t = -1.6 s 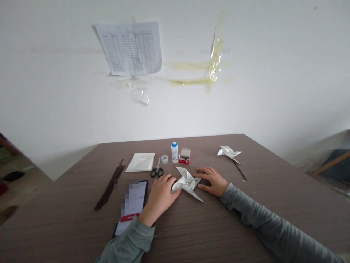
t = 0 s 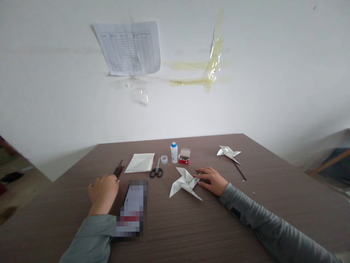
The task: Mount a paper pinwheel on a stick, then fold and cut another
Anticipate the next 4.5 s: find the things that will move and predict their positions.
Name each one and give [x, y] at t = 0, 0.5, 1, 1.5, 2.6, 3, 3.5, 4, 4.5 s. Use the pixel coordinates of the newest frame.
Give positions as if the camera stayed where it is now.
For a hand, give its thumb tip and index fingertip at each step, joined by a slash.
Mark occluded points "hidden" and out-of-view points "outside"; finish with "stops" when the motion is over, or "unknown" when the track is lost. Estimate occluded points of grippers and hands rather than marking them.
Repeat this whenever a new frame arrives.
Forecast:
white paper pinwheel: [185, 183] [185, 183] [185, 183] [185, 183] [185, 184] [188, 184] [192, 176] [194, 177] [195, 174]
thin dark brown stick: hidden hidden [142, 171] [168, 182] [170, 182] [169, 182] [169, 183] [169, 179] [173, 174]
right hand: [197, 182]/[191, 177] [196, 182]/[191, 177] [197, 182]/[191, 177] [197, 182]/[191, 177] [186, 183]/[186, 179] [187, 183]/[189, 181] [192, 175]/[191, 174] [194, 175]/[194, 174] [199, 171]/[196, 171]

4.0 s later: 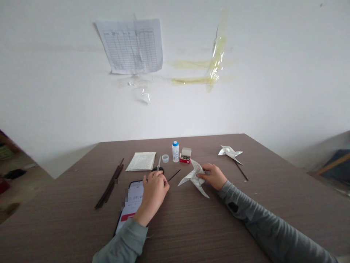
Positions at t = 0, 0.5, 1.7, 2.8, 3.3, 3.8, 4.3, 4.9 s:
white paper pinwheel: [196, 176] [197, 173] [195, 178] [196, 177] [199, 177] [199, 180] [197, 185] [196, 186]
thin dark brown stick: [171, 178] [176, 173] [183, 178] [185, 178] [184, 182] [180, 188] [181, 190] [183, 191]
left hand: [161, 183]/[167, 185] [165, 178]/[171, 179] [173, 182]/[177, 185] [170, 182]/[178, 183] [172, 184]/[178, 186] [175, 188]/[180, 192] [174, 191]/[177, 195] [173, 192]/[179, 193]
right hand: [196, 175]/[196, 174] [202, 170]/[198, 171] [200, 172]/[194, 173] [197, 172]/[193, 173] [198, 178]/[196, 177] [199, 182]/[200, 181] [198, 187]/[199, 185] [197, 187]/[198, 186]

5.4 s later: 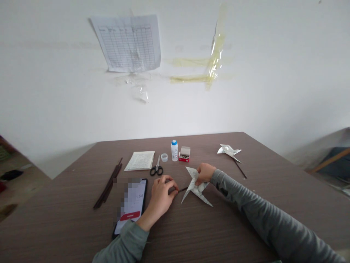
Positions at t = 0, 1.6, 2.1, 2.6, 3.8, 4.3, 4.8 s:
white paper pinwheel: [195, 185] [195, 185] [194, 183] hidden [193, 178] [193, 171] [192, 160]
thin dark brown stick: [182, 190] [182, 190] [179, 189] [179, 189] [183, 189] [182, 182] [182, 174]
left hand: [172, 191]/[178, 192] [173, 191]/[179, 191] [172, 191]/[178, 190] [170, 189]/[175, 190] [174, 194]/[176, 189] [171, 189]/[173, 191] [172, 184]/[173, 187]

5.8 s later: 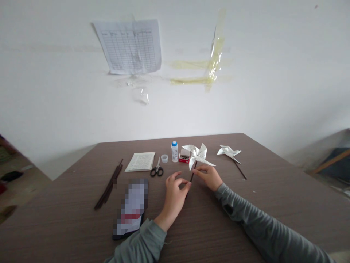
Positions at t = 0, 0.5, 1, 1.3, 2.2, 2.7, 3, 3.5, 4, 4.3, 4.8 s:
white paper pinwheel: [197, 156] [197, 153] [198, 150] [202, 152] [203, 155] [209, 153] [212, 152] [219, 151] [220, 150] stops
thin dark brown stick: [192, 177] [193, 177] [198, 177] [208, 176] [211, 177] [214, 164] [217, 162] [226, 162] [229, 163] [234, 166] [234, 166]
white paper pinwheel on a stick: [229, 151] [229, 151] [229, 151] [229, 151] [229, 151] [229, 151] [229, 151] [232, 150] [234, 151] stops
left hand: [186, 184]/[188, 185] [188, 187]/[190, 189] [187, 191]/[191, 190] [187, 198]/[191, 189] [189, 202]/[191, 191] stops
right hand: [190, 170]/[192, 174] [188, 172]/[193, 177] [198, 172]/[198, 177] [207, 171]/[206, 175] [210, 173]/[205, 167] [218, 169]/[212, 164] [222, 167]/[216, 162] [229, 165]/[222, 161] [229, 159]/[225, 158] [208, 167]/[202, 163] [194, 183]/[187, 173]

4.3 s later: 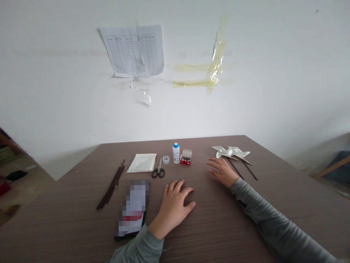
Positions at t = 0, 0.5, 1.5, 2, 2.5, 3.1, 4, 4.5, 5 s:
square sheet of printed paper: [143, 163] [143, 163] [143, 163] [145, 160] [145, 160] [148, 157] [167, 175] [179, 180] [184, 184]
left hand: [192, 203]/[193, 190] [192, 204]/[193, 191] [143, 170]/[148, 165] [143, 169]/[148, 167] [142, 165]/[145, 168] [141, 162]/[144, 167] [169, 184]/[172, 181] [178, 193]/[184, 190] [181, 194]/[186, 198]
right hand: [210, 169]/[204, 165] [197, 184]/[189, 175] [196, 185]/[189, 175] [196, 184]/[189, 175] [196, 184]/[190, 174] [196, 184]/[189, 175] [197, 184]/[189, 174] [195, 184]/[189, 174] [194, 174]/[190, 162]

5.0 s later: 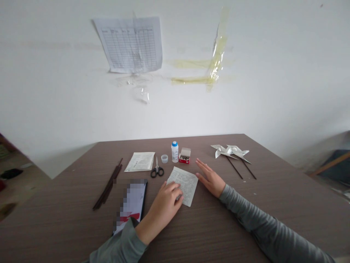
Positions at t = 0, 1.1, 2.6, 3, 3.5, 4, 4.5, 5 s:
left hand: [179, 195]/[184, 199] [179, 195]/[172, 180] [178, 197]/[169, 180] [178, 197]/[173, 180] [179, 196]/[179, 182] [176, 197]/[169, 180] [177, 197]/[171, 179] [173, 200]/[176, 186]
right hand: [193, 174]/[189, 162] [195, 185]/[192, 172] [191, 188]/[189, 174] [192, 189]/[189, 172] [186, 194]/[176, 181] [192, 189]/[188, 175] [192, 189]/[188, 172] [193, 200]/[187, 183]

